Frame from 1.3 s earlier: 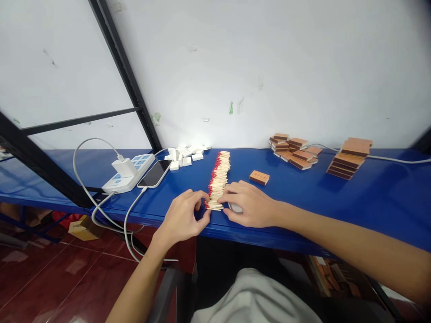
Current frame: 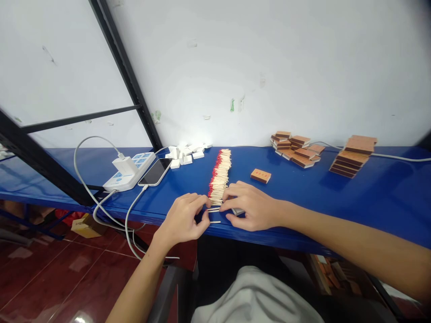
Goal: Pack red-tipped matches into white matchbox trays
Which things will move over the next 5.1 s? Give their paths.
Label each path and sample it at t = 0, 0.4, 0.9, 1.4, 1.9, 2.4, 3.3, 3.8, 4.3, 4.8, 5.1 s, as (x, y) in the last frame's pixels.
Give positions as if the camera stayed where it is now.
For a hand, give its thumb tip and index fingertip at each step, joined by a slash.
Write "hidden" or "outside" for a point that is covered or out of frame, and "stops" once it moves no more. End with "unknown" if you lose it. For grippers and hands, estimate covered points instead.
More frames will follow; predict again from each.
right hand: (227, 216)/(222, 216) (227, 217)/(222, 217) (226, 223)/(218, 227) (227, 223)/(220, 224) (224, 215)/(220, 213) (224, 215)/(221, 212) (223, 212)/(219, 210) (224, 215)/(219, 214) (223, 218)/(218, 216) (223, 214)/(219, 211) (223, 214)/(218, 211)

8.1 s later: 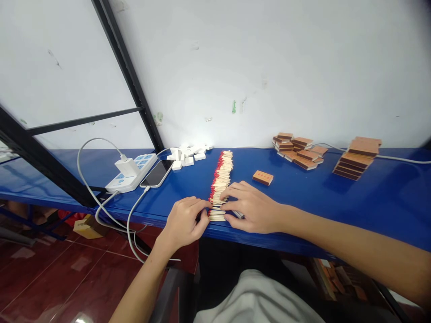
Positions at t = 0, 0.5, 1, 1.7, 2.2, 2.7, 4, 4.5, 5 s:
left hand: (205, 210)/(213, 210) (208, 219)/(211, 213) (212, 217)/(211, 217) (215, 218)/(218, 218) (215, 216)/(216, 216) (215, 218)/(216, 219) (204, 218)/(208, 219) (201, 222)/(212, 217) (196, 224)/(215, 218)
right hand: (225, 216)/(222, 213) (223, 221)/(224, 216) (223, 219)/(224, 215) (229, 214)/(231, 200) (229, 196)/(233, 198) (227, 213)/(229, 214) (231, 215)/(231, 220) (225, 217)/(226, 216) (224, 216)/(228, 215)

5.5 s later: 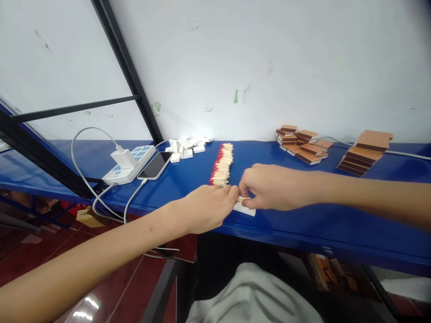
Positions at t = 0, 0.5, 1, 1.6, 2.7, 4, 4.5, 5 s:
white matchbox tray: (244, 207) (244, 207) (244, 207) (245, 208) (248, 213) (247, 212) (250, 218) (247, 208)
bunch of red-tipped matches: (242, 198) (246, 202) (243, 206) (245, 205) (247, 210) (246, 209) (251, 215) (248, 207)
left hand: (218, 207)/(231, 205) (240, 206)/(239, 204) (213, 210)/(208, 214) (237, 206)/(237, 210) (241, 207)/(245, 211) (247, 197)/(253, 190) (248, 212)/(249, 212) (247, 216)/(249, 204)
right hand: (248, 203)/(258, 208) (255, 206)/(259, 211) (254, 208)/(257, 209) (254, 208)/(255, 206) (252, 205)/(252, 211) (259, 208)/(246, 207) (256, 229)/(253, 216) (258, 212)/(249, 204)

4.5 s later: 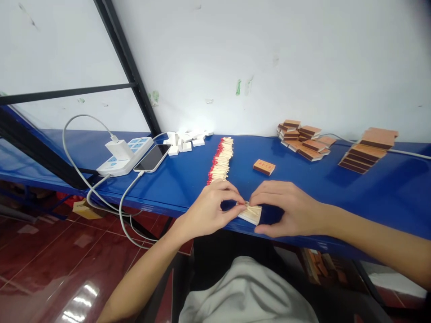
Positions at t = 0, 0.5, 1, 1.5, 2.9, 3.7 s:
white matchbox tray: (250, 214) (247, 203) (247, 199) (248, 189) (246, 194) (246, 194)
bunch of red-tipped matches: (251, 210) (247, 202) (247, 199) (248, 191) (245, 197) (244, 197)
left hand: (248, 207)/(249, 207) (246, 212)/(249, 199) (245, 208)/(249, 194) (236, 199)/(243, 181) (211, 193)/(210, 195) (213, 193)/(208, 195)
right hand: (256, 225)/(253, 211) (258, 207)/(249, 199) (258, 205)/(248, 197) (257, 193)/(249, 178) (256, 203)/(241, 197) (255, 203)/(238, 190)

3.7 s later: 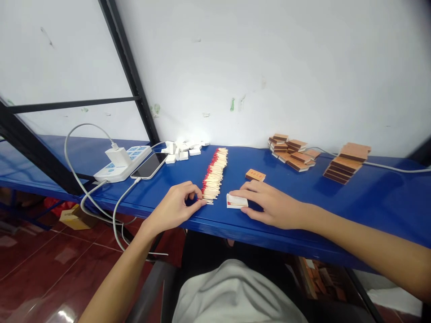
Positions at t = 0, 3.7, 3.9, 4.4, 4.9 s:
right hand: (245, 209)/(230, 197) (242, 311)/(235, 312) (239, 219)/(222, 209) (236, 208)/(221, 192) (232, 215)/(214, 198)

